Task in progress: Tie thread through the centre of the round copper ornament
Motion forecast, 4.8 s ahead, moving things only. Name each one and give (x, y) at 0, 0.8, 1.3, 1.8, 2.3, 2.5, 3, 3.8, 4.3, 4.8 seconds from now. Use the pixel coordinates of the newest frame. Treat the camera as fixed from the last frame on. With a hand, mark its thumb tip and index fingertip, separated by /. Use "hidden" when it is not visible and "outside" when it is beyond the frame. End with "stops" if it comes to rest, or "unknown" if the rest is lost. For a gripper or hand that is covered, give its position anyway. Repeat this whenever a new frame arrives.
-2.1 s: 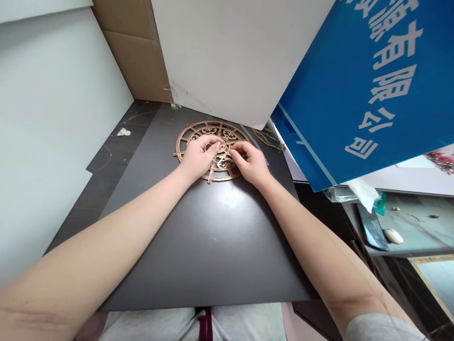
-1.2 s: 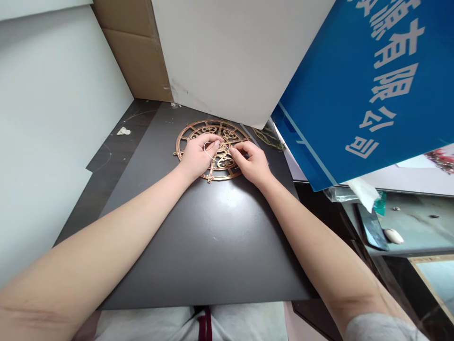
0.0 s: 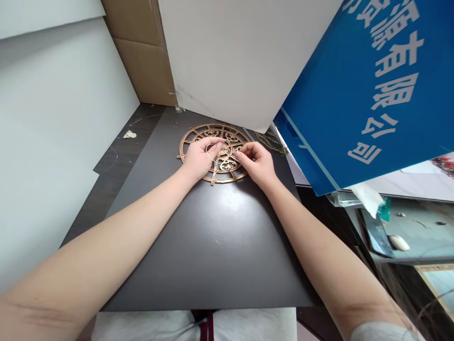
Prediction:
thin pale thread: (229, 148) (228, 150) (229, 148) (228, 149) (226, 149) (226, 151) (228, 151) (226, 147) (227, 153) (228, 158)
left hand: (224, 142)/(225, 141) (223, 143)/(224, 141) (223, 142)/(223, 141) (221, 141)/(222, 141) (222, 142)/(224, 141) (223, 143)/(225, 142) (226, 144)/(227, 143) (224, 142)/(225, 141) (232, 153)/(232, 153) (234, 158)/(235, 158)
right hand: (234, 154)/(239, 155) (230, 159)/(234, 160) (234, 156)/(235, 158) (234, 157)/(234, 159) (231, 159)/(233, 161) (229, 160)/(232, 160) (230, 160)/(231, 159) (230, 155)/(226, 160) (228, 157)/(228, 166) (231, 156)/(234, 166)

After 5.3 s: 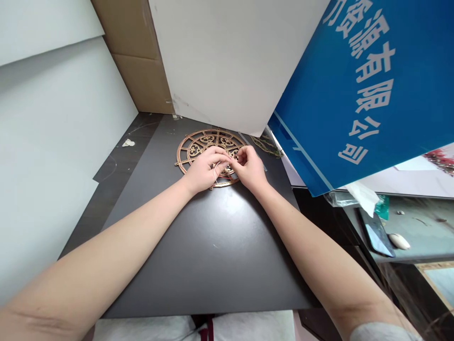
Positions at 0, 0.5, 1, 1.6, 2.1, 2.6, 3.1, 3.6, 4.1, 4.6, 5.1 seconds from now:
round copper ornament: (214, 154) (214, 154) (214, 154) (214, 154) (214, 154) (214, 154) (214, 154) (215, 153) (223, 159) (211, 171) (211, 169)
thin pale thread: (223, 164) (214, 154) (218, 156) (226, 148) (222, 152) (242, 141) (248, 147) (237, 152) hidden hidden hidden
left hand: (229, 163)/(231, 163) (222, 148)/(221, 148) (224, 150)/(223, 151) (221, 147)/(220, 148) (217, 147)/(216, 145) (207, 138)/(204, 139) (198, 131)/(193, 133) (203, 147)/(203, 140) (209, 159)/(210, 151) (211, 158)/(208, 160) (212, 161)/(213, 159)
right hand: (227, 159)/(236, 157) (221, 166)/(224, 154) (220, 166)/(221, 159) (237, 149)/(237, 156) (223, 166)/(226, 149) (237, 151)/(240, 147) (245, 150)/(250, 142) (236, 153)/(235, 149) (236, 154)/(235, 151) (222, 167)/(224, 165) (219, 169)/(220, 166)

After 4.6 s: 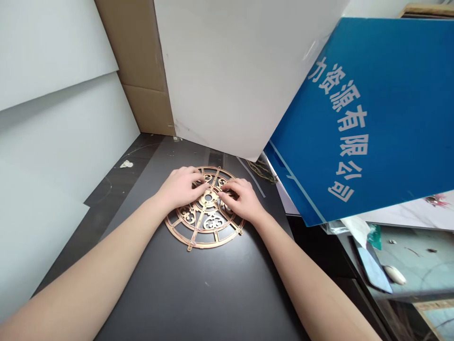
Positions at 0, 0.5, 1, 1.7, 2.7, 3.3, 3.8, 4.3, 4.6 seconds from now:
round copper ornament: (208, 198) (208, 195) (202, 183) stops
left hand: (209, 184)/(205, 185) (209, 187)/(211, 183) (205, 177)/(207, 172) (207, 175)/(208, 170) (207, 176)/(208, 171) (210, 171)/(209, 167) (221, 186)/(211, 188) (219, 186)/(214, 189) (217, 185)/(210, 189)
right hand: (219, 194)/(221, 191) (216, 195)/(217, 191) (210, 182)/(212, 181) (214, 176)/(216, 180) (213, 188)/(215, 184) (215, 178)/(217, 181) (216, 177)/(217, 181) (216, 177)/(219, 181) (216, 176)/(216, 178)

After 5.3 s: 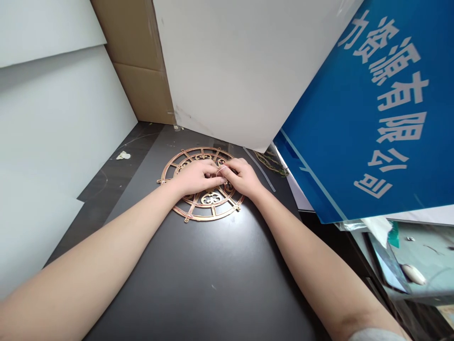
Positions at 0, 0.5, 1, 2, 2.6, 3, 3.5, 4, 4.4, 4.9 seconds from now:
thin pale thread: (219, 170) (221, 168) (217, 165) (216, 161) (216, 164) (219, 163) (218, 164) (215, 167) (216, 164) (217, 164)
left hand: (226, 180)/(220, 183) (222, 170)/(214, 178) (212, 158)/(210, 166) (212, 155)/(210, 157) (217, 161)/(215, 164) (217, 163)/(213, 167) (218, 162)/(214, 167) (216, 161)/(213, 165) (218, 161)/(214, 164) (218, 162)/(215, 168)
right hand: (219, 168)/(218, 172) (221, 167)/(221, 173) (221, 165)/(226, 175) (221, 167)/(220, 170) (220, 172)/(212, 166) (224, 166)/(219, 170) (220, 168)/(224, 178) (215, 175)/(212, 180) (216, 168)/(226, 180) (216, 166)/(227, 180)

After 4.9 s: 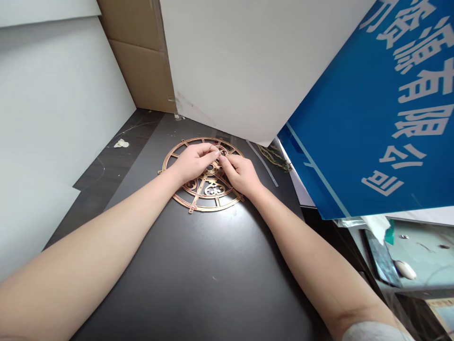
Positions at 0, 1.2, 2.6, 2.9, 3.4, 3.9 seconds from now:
left hand: (221, 153)/(217, 160) (222, 152)/(218, 161) (216, 147)/(218, 151) (220, 148)/(220, 156) (220, 159)/(223, 161) (224, 163)/(223, 167)
right hand: (220, 158)/(229, 172) (226, 152)/(225, 153) (223, 161)/(223, 162) (221, 160)/(220, 160) (220, 160)/(218, 160) (223, 157)/(225, 158)

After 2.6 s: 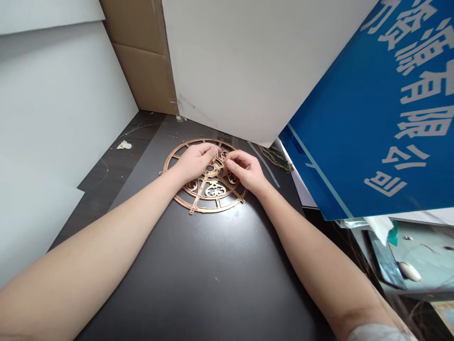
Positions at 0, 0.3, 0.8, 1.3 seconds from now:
left hand: (218, 148)/(219, 152) (222, 150)/(222, 157) (222, 161)/(224, 162) (226, 164)/(225, 168)

